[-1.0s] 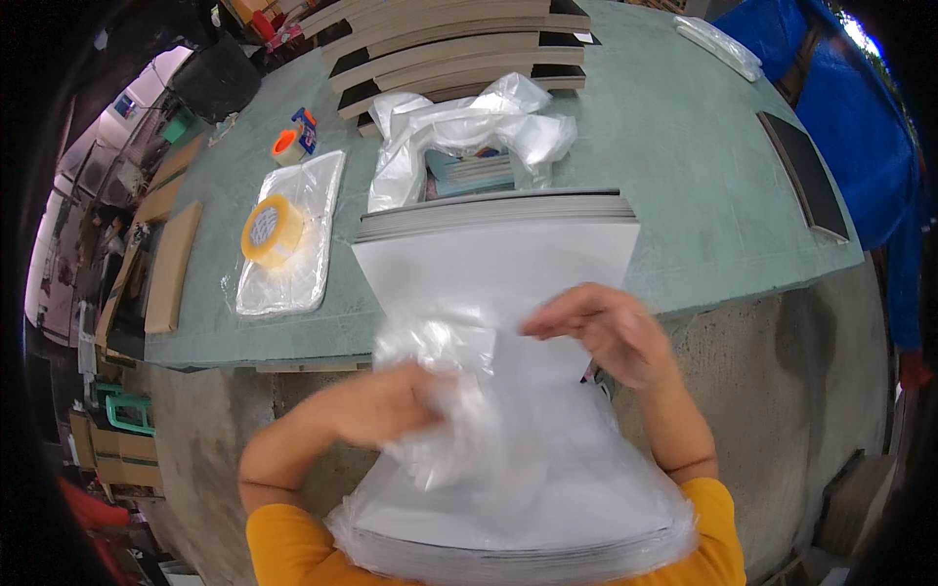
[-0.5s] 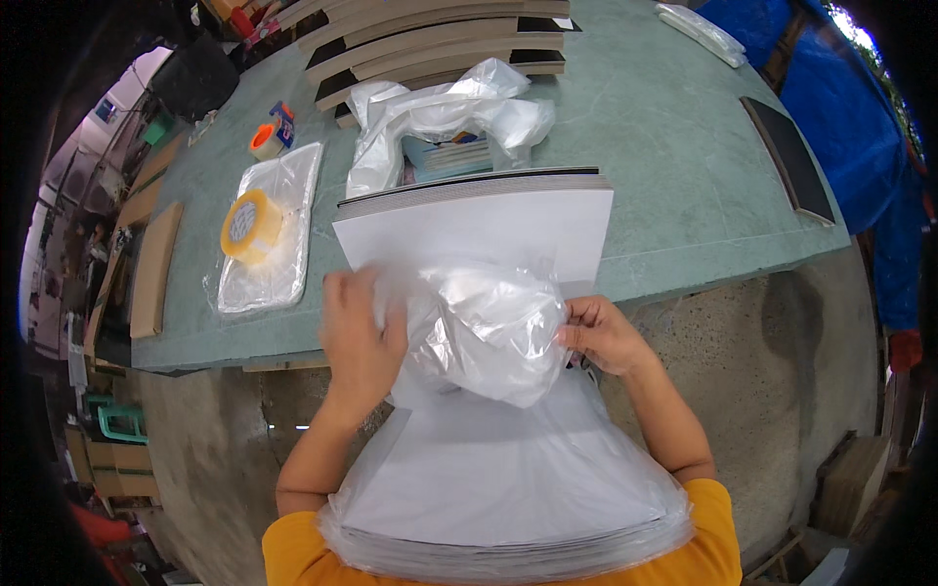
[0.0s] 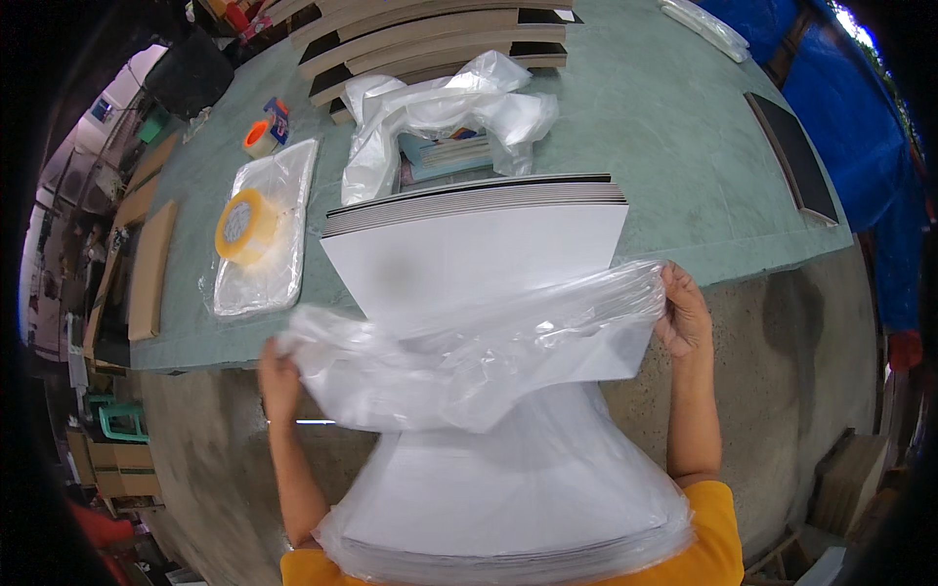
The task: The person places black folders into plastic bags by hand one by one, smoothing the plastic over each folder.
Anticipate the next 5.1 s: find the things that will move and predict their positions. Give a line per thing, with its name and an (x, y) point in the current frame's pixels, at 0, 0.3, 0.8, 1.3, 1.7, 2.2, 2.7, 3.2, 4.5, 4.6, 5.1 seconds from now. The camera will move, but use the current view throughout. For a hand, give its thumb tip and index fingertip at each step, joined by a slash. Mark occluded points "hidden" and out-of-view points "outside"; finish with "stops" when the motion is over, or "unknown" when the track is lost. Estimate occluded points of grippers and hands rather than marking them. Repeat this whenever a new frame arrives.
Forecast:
black folder with white side: (478, 271) (478, 271) (478, 271) (478, 271) (478, 271) (478, 271) (478, 271) (478, 271) (478, 271) (478, 271) (496, 391)
clear plastic bag: (491, 352) (478, 352) (518, 344) (518, 356) (494, 356) (482, 360) (452, 330) (495, 367) (427, 319) (423, 294) (498, 385)
bunch of clear plastic bags: (410, 374) (384, 374) (431, 392) (359, 419) (302, 338) (316, 364) (290, 338) (329, 320) (335, 384) (330, 355) (320, 410)
left hand: (296, 352)/(291, 342) (346, 331)/(329, 314) (517, 340)/(505, 330) (332, 381)/(333, 386) (421, 350)/(419, 340) (356, 319)/(351, 322) (274, 302)/(258, 286) (457, 388)/(467, 376) (301, 310)/(293, 306) (286, 283)/(279, 252) (342, 403)/(355, 391)
right hand: (666, 271)/(654, 265) (576, 317)/(572, 317) (543, 343)/(542, 337) (678, 288)/(668, 285) (529, 325)/(532, 329) (541, 326)/(537, 340) (573, 349)/(566, 347) (522, 372)/(507, 381) (605, 309)/(585, 265) (592, 310)/(562, 258) (651, 363)/(631, 352)

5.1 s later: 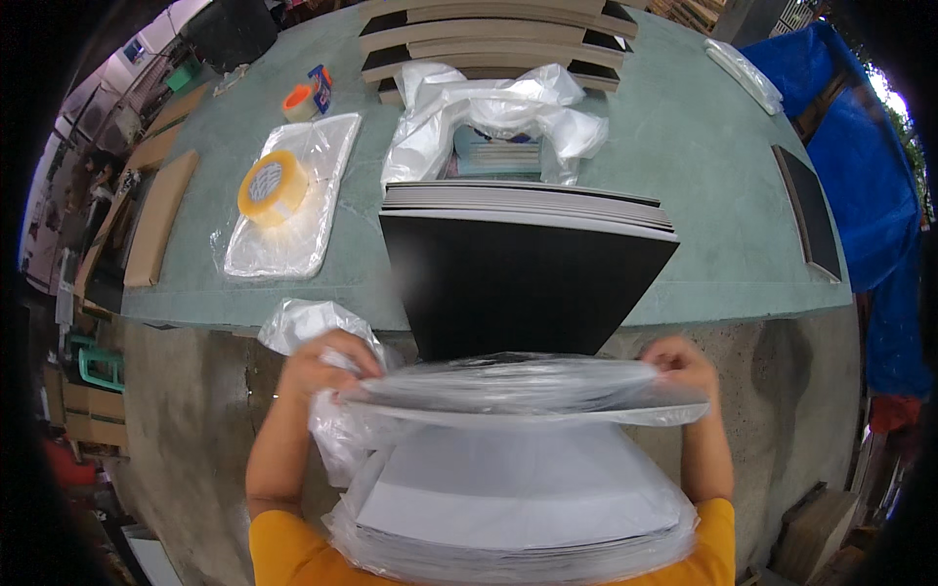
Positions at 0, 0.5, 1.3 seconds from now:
black folder with white side: (520, 393) (507, 468) (507, 468)
clear plastic bag: (520, 387) (507, 465) (507, 465)
bunch of clear plastic bags: (334, 388) (375, 409) (428, 367)
left hand: (359, 385)/(375, 374) (405, 371)/(401, 366) (424, 263)/(421, 262)
right hand: (665, 384)/(647, 372) (624, 391)/(610, 383) (524, 384)/(519, 375)

